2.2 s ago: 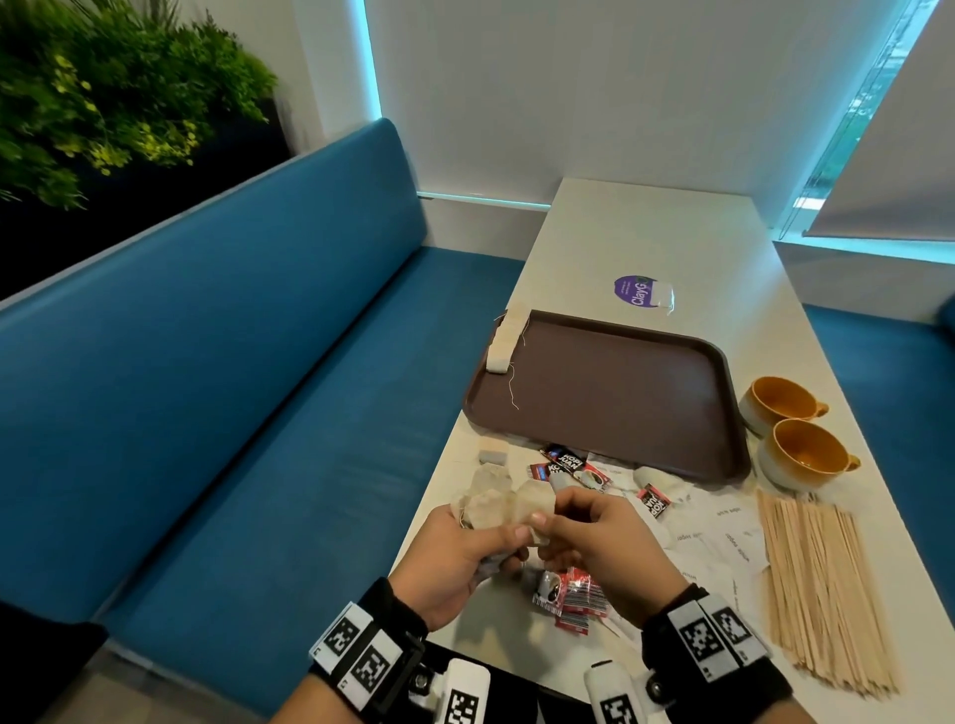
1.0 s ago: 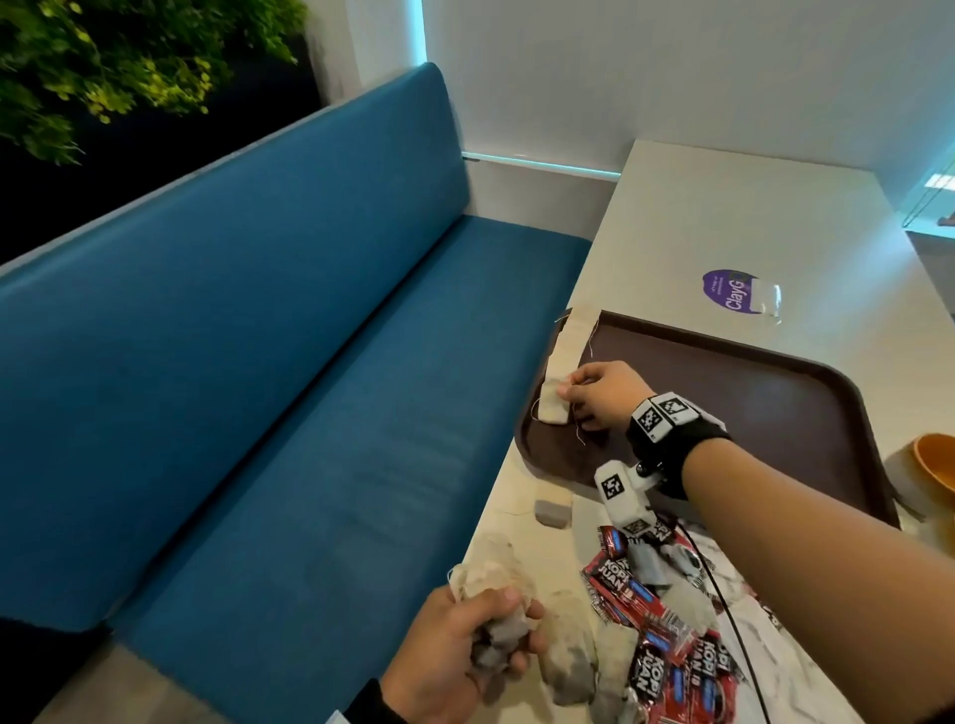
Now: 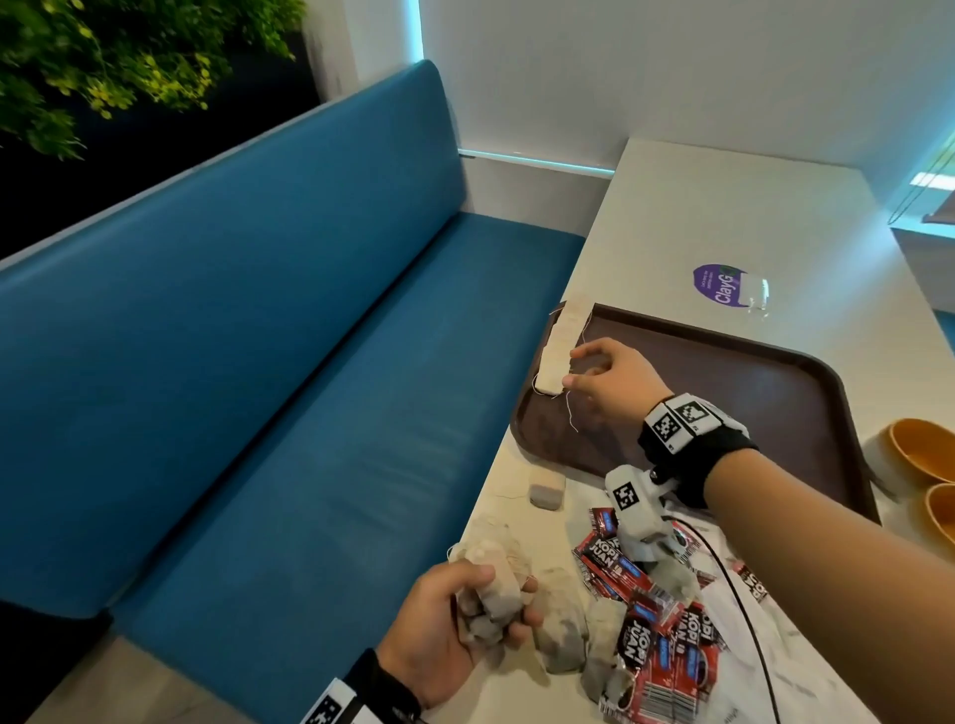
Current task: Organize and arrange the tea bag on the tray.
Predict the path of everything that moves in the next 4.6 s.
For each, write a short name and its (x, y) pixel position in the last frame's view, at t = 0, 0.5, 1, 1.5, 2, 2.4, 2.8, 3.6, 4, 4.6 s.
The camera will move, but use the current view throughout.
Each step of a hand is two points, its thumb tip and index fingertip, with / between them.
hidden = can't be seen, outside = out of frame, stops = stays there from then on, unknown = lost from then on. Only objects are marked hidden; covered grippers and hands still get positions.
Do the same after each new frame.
bunch of tea bags: (489, 579) (532, 613) (554, 642) (526, 626) (519, 618) (516, 624) (512, 612) (488, 582) (475, 581) (503, 588)
white tea bag: hidden hidden hidden (610, 627) (550, 642) (563, 644) outside outside (546, 693) (560, 618)
greyish tea bag: hidden hidden hidden hidden hidden (550, 607) (607, 575) (645, 555) (645, 555) hidden
left hand: (498, 579)/(534, 593) (555, 632)/(570, 615) (601, 667)/(608, 644) (555, 608)/(559, 619) (575, 638)/(581, 610) (568, 631)/(572, 614) (549, 611)/(543, 606) (516, 574)/(511, 565) (492, 566)/(496, 560) (541, 581)/(535, 569)
right hand: (565, 378)/(573, 361) (571, 585)/(574, 572) (608, 662)/(605, 647) (622, 632)/(628, 630) (561, 644)/(559, 596) (574, 620)/(574, 616) (629, 578)/(628, 575) outside/(555, 706) outside (564, 609)/(560, 581)

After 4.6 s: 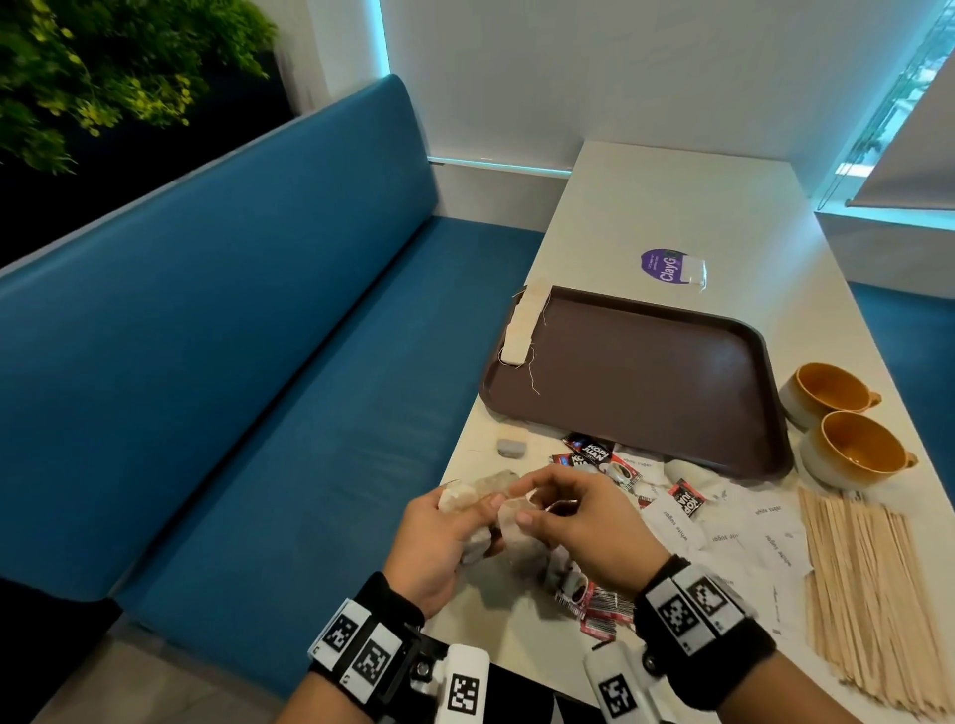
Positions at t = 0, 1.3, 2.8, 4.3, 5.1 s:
bunch of tea bags: (472, 511) (462, 514) (458, 512) (507, 509) (449, 469)
white tea bag: (519, 530) (506, 370) stops
white tea bag: hidden hidden hidden (556, 521) (631, 505)
left hand: (502, 500)/(499, 497) (474, 501)/(493, 503) (473, 497)/(488, 503) (528, 501)/(560, 486) (466, 454)/(479, 445)
right hand: (520, 518)/(516, 496) (508, 360)/(516, 363) (524, 364)/(535, 365) (576, 544)/(564, 535) (660, 524)/(641, 518)

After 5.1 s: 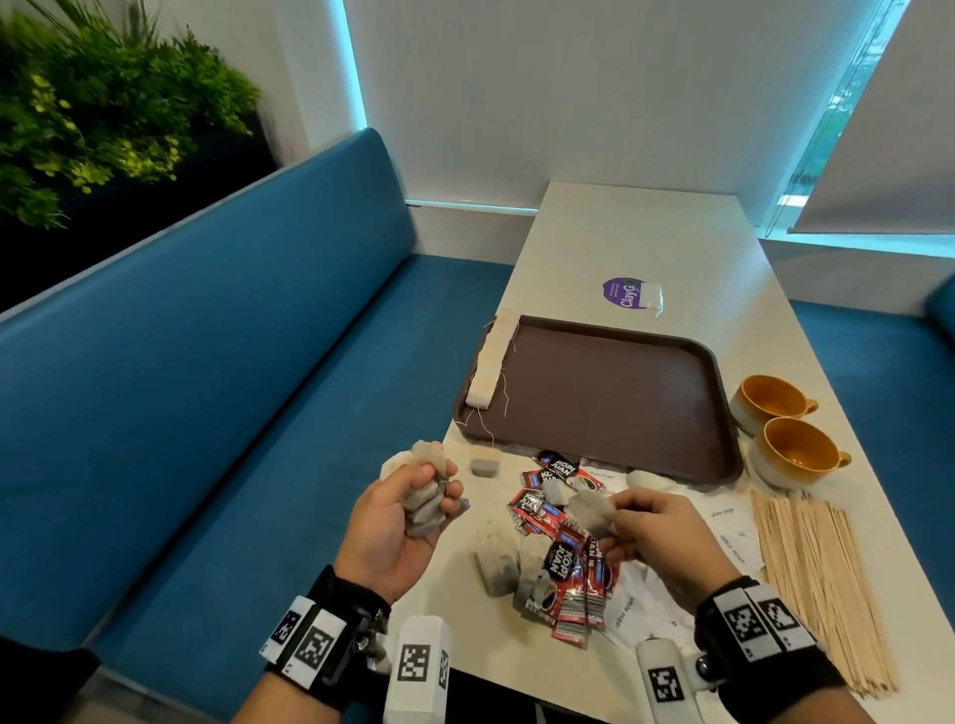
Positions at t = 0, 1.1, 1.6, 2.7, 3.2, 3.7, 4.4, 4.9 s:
bunch of tea bags: (419, 485) (470, 534) (431, 528) (436, 518) (461, 574) (464, 553) (438, 558) (440, 557)
white tea bag: (591, 512) (517, 495) (480, 399) (475, 404) (475, 404) (475, 404) (475, 404) hidden
white tea bag: hidden hidden hidden hidden (479, 533) (507, 530) (526, 402) (479, 410)
left hand: (435, 471)/(447, 461) (515, 525)/(505, 520) (445, 547)/(467, 527) (456, 526)/(463, 508) (499, 565)/(496, 543) (495, 544)/(485, 529) (445, 549)/(463, 537) (454, 557)/(458, 545)
right hand: (619, 529)/(602, 524) (523, 501)/(527, 503) (488, 395)/(492, 400) (479, 432)/(487, 432) (475, 525)/(483, 520) (514, 520)/(519, 528) (535, 396)/(534, 398) (474, 403)/(481, 404)

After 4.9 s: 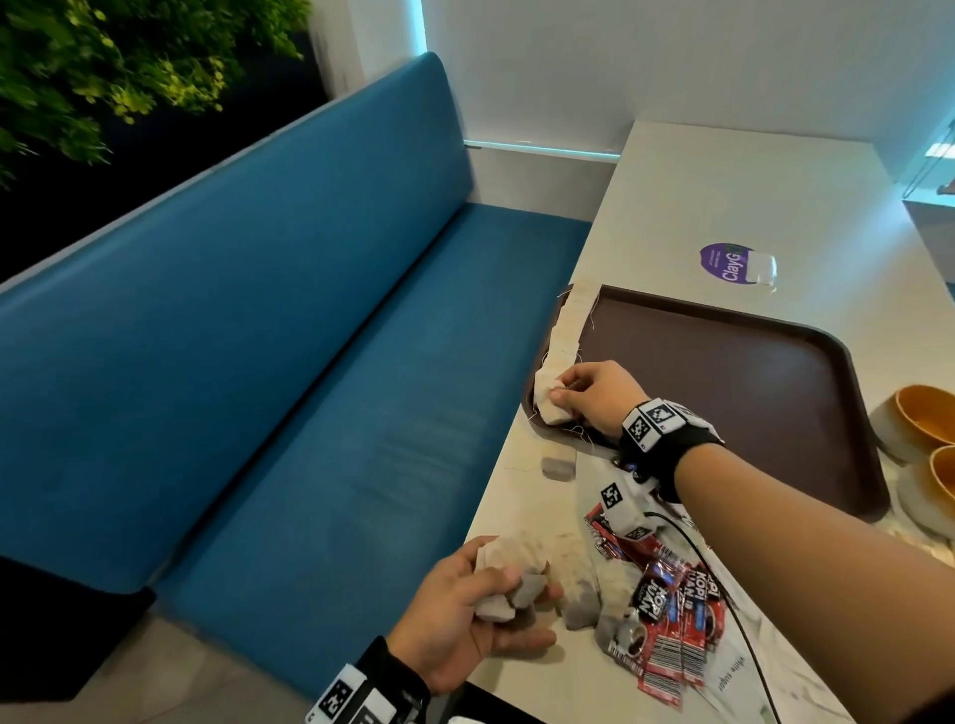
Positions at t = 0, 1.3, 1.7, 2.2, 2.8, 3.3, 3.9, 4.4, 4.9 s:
bunch of tea bags: (507, 576) (538, 572) (564, 603) (521, 565) (526, 537) (531, 525) (529, 521) (523, 522) (544, 530)
white tea bag: hidden hidden (612, 600) (661, 459) (612, 332) (608, 292) (608, 292) (615, 296) (615, 296)
left hand: (527, 582)/(527, 561) (567, 571)/(556, 536) (617, 607)/(593, 578) (544, 571)/(550, 551) (559, 536)/(548, 532) (563, 531)/(546, 533) (570, 541)/(543, 541) (552, 527)/(552, 519) (567, 518)/(594, 513)
right hand: (548, 391)/(555, 392) (569, 589)/(585, 566) (623, 602)/(626, 600) (675, 463)/(677, 455) (617, 320)/(620, 325) (615, 282)/(621, 279) (609, 311)/(609, 299) (604, 352)/(602, 346) (597, 604)/(599, 539)

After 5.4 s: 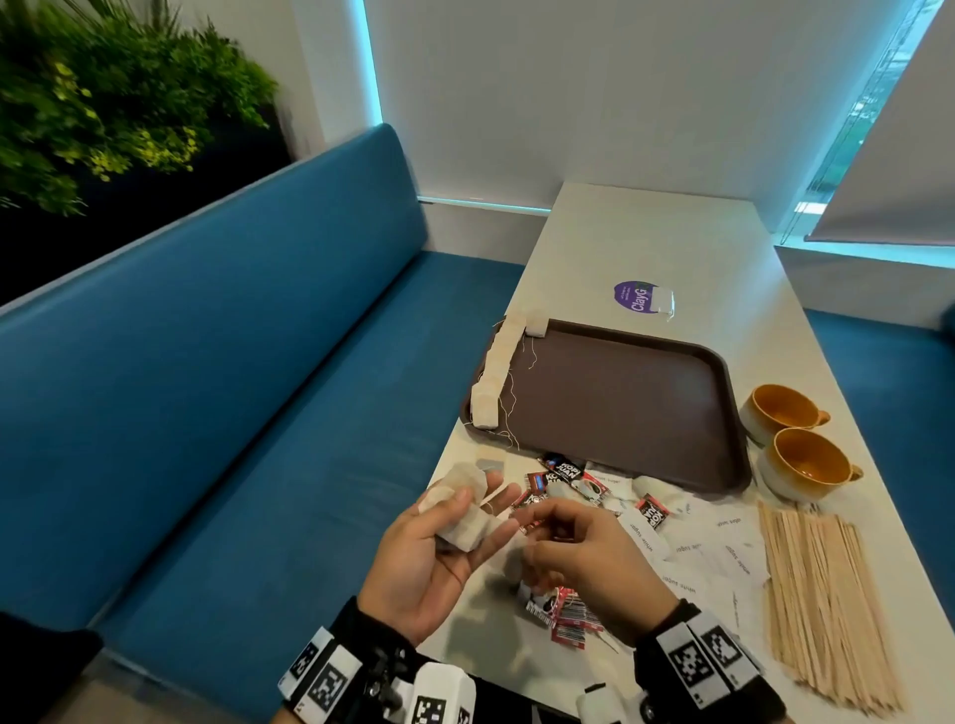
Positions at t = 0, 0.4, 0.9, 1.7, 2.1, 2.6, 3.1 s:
bunch of tea bags: (460, 508) (463, 535) (482, 547) (480, 544) (487, 537) (490, 534) (474, 512)
white tea bag: hidden (526, 515) (526, 532) (524, 544) (529, 561) (529, 535) (538, 486)
left hand: (474, 494)/(498, 479) (483, 521)/(486, 510) (507, 539)/(513, 525) (506, 545)/(513, 528) (526, 542)/(524, 540) (514, 534)/(522, 521) (489, 515)/(499, 508)
right hand: (526, 555)/(516, 529) (547, 549)/(535, 537) (533, 528)/(536, 534) (534, 550)/(535, 544) (531, 562)/(533, 556) (534, 543)/(540, 540) (540, 492)/(538, 478)

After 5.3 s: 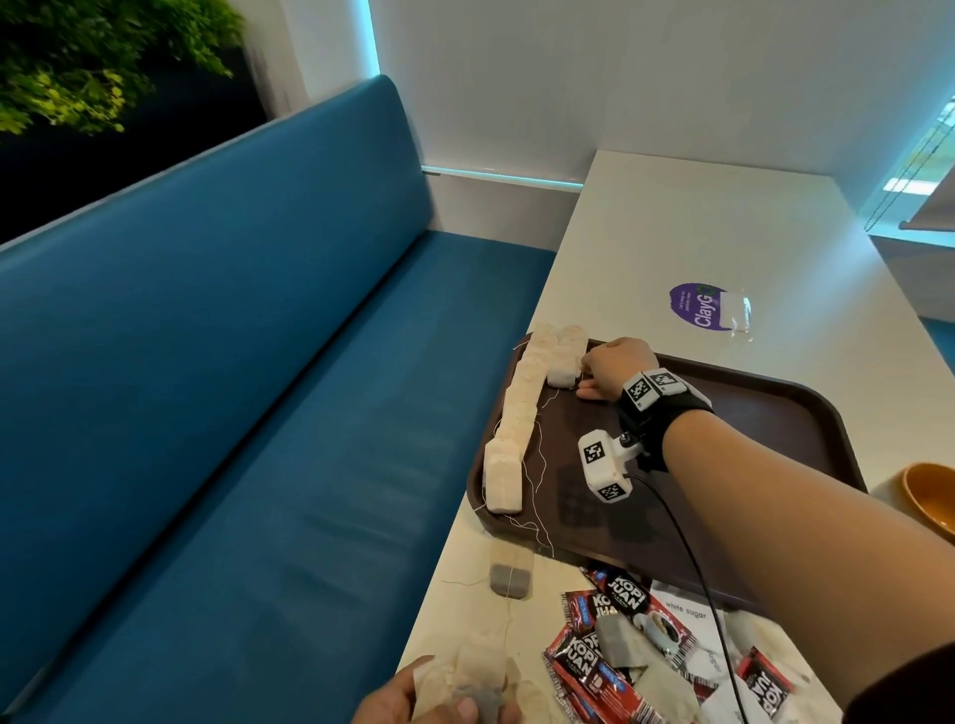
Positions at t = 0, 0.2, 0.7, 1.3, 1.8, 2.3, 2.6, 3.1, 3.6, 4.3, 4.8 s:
bunch of tea bags: hidden (460, 686) outside outside outside outside hidden hidden hidden hidden hidden
right hand: (569, 350)/(579, 365) (609, 368)/(607, 365) (629, 639)/(627, 630) outside outside outside outside outside outside outside outside

